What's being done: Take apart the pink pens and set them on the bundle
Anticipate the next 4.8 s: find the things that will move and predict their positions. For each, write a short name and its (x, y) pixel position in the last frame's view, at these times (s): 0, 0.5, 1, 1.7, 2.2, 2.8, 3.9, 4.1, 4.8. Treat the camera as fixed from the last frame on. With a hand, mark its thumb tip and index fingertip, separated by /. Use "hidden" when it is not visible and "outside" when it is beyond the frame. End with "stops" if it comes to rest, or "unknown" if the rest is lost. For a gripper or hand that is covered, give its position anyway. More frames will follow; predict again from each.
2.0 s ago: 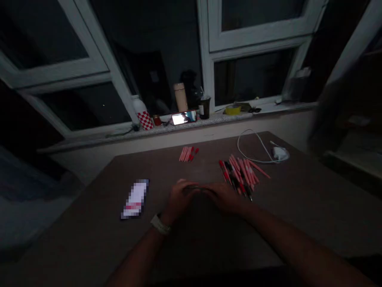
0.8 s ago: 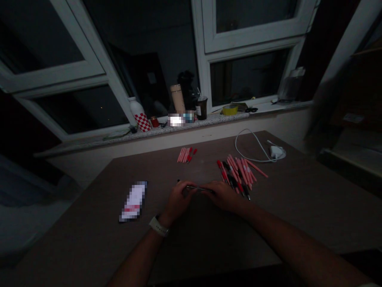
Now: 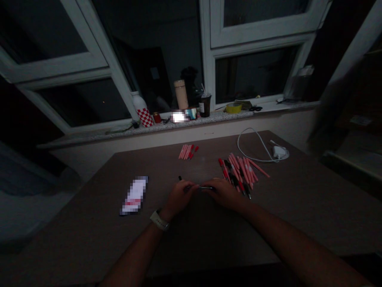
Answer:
black pen: (206, 187) (207, 189) (209, 176) (208, 180) (205, 184) (204, 184) stops
left hand: (198, 186)/(198, 189) (195, 183)/(197, 187) (185, 180)/(186, 178) (189, 180)/(189, 179) (188, 177)/(191, 176) (193, 181)/(194, 181) (194, 183)/(195, 183) stops
right hand: (204, 191)/(200, 187) (204, 191)/(200, 191) (211, 178)/(209, 179) (208, 182)/(206, 182) (205, 186)/(203, 185) (205, 188)/(202, 185) (202, 188)/(204, 191) (201, 189)/(203, 187) (201, 189)/(203, 191)

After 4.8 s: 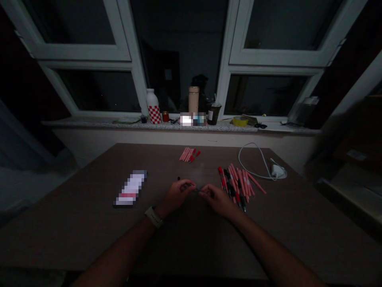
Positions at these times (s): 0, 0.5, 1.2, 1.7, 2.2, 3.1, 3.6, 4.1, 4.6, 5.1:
black pen: (201, 191) (202, 191) (204, 184) (207, 182) (204, 187) (202, 187) (202, 187) (200, 187) (202, 186) (200, 191)
black rubber pen grip: (178, 179) (178, 179) (178, 179) (178, 179) (188, 178) (186, 177) (189, 181) (189, 180) (183, 179) hidden
left hand: (195, 186)/(195, 187) (194, 185)/(194, 187) (176, 170)/(177, 170) (180, 180)/(180, 178) (186, 177)/(185, 175) (186, 175)/(182, 175) (189, 179)/(185, 179) (188, 177)/(185, 176) (182, 174)/(181, 172) (192, 182)/(190, 190)
right hand: (200, 193)/(201, 195) (200, 192)/(200, 197) (205, 186)/(204, 191) (206, 186)/(203, 183) (204, 190)/(199, 185) (203, 191)/(198, 185) (203, 192)/(198, 186) (201, 191)/(196, 186) (203, 188)/(199, 190) (202, 190)/(204, 204)

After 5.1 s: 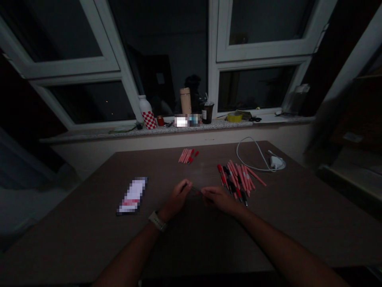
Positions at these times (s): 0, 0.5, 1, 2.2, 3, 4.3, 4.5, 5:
black pen: (200, 191) (199, 193) (201, 190) (201, 191) (201, 189) (193, 195) stops
left hand: (192, 183)/(191, 191) (192, 185)/(188, 195) (190, 182)/(189, 191) (190, 183)/(188, 192) (183, 177)/(183, 185) unknown
right hand: (201, 190)/(205, 203) (200, 193)/(207, 205) (201, 195)/(197, 192) (202, 194)/(200, 191) (202, 192)/(200, 191) (196, 199)/(195, 199) stops

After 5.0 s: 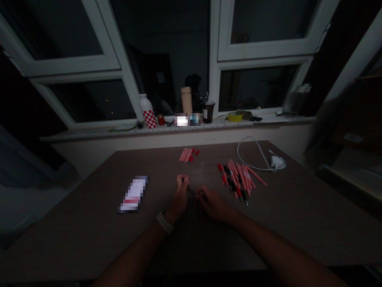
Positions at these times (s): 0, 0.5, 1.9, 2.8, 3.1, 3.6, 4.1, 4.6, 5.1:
black pen: (195, 193) (194, 192) (202, 186) (206, 184) (206, 186) stops
black rubber pen grip: (188, 187) (186, 184) (198, 181) (200, 183) (200, 185) stops
left hand: (185, 178)/(188, 180) (186, 180)/(188, 181) (188, 180)/(190, 178) (192, 183)/(194, 180) (195, 186)/(196, 187) stops
right hand: (197, 197)/(196, 197) (196, 195)/(195, 197) (201, 189)/(199, 183) (205, 188)/(202, 184) (206, 189)/(203, 185) (205, 192)/(204, 189) stops

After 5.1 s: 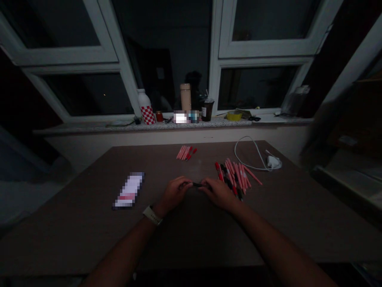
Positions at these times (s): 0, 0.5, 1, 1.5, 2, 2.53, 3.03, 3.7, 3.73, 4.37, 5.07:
black pen: (202, 185) (199, 186) (197, 185) (200, 178) (201, 178) (192, 165) (191, 156) (196, 156) stops
black rubber pen grip: (196, 184) (194, 185) (189, 183) (188, 180) (190, 182) (186, 171) (188, 165) (191, 159) stops
red pen: (220, 174) (220, 174) (220, 174) (220, 174) (220, 174) (220, 174) (220, 174) (220, 174) (220, 174) (217, 170) (215, 167)
left hand: (192, 184)/(193, 185) (192, 183)/(193, 185) (188, 180)/(188, 182) (188, 179)/(188, 182) (190, 181)/(191, 186) (184, 171)/(185, 176) (189, 160)/(187, 161) (216, 170)/(211, 173) (217, 171)/(213, 175) (220, 161)/(218, 159) (219, 169)/(216, 167)
right hand: (200, 189)/(201, 187) (200, 189)/(201, 190) (200, 185)/(199, 186) (217, 167)/(202, 175) (220, 164)/(206, 172) (214, 168)/(206, 173) (206, 176)/(201, 180) (207, 174)/(204, 179) (208, 173)/(205, 179) (211, 171)/(209, 178) (212, 172)/(209, 177)

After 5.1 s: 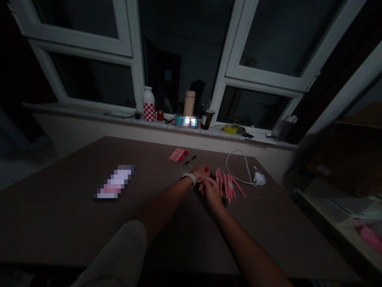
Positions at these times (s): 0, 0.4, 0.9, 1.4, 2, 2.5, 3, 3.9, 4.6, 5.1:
red pen: (207, 172) (201, 166) (196, 160) (196, 160) (184, 173) (199, 170) (200, 174) stops
left hand: (208, 176)/(206, 175) (203, 161)/(200, 165) (197, 157)/(195, 162) (197, 158)/(195, 162) (187, 180)/(185, 185) (189, 188)/(188, 190) (185, 181)/(182, 190) stops
right hand: (202, 177)/(198, 182) (202, 176)/(199, 181) (203, 176)/(199, 182) (203, 176)/(199, 181) (185, 190)/(185, 192) (192, 184)/(193, 186) (198, 177)/(196, 184) stops

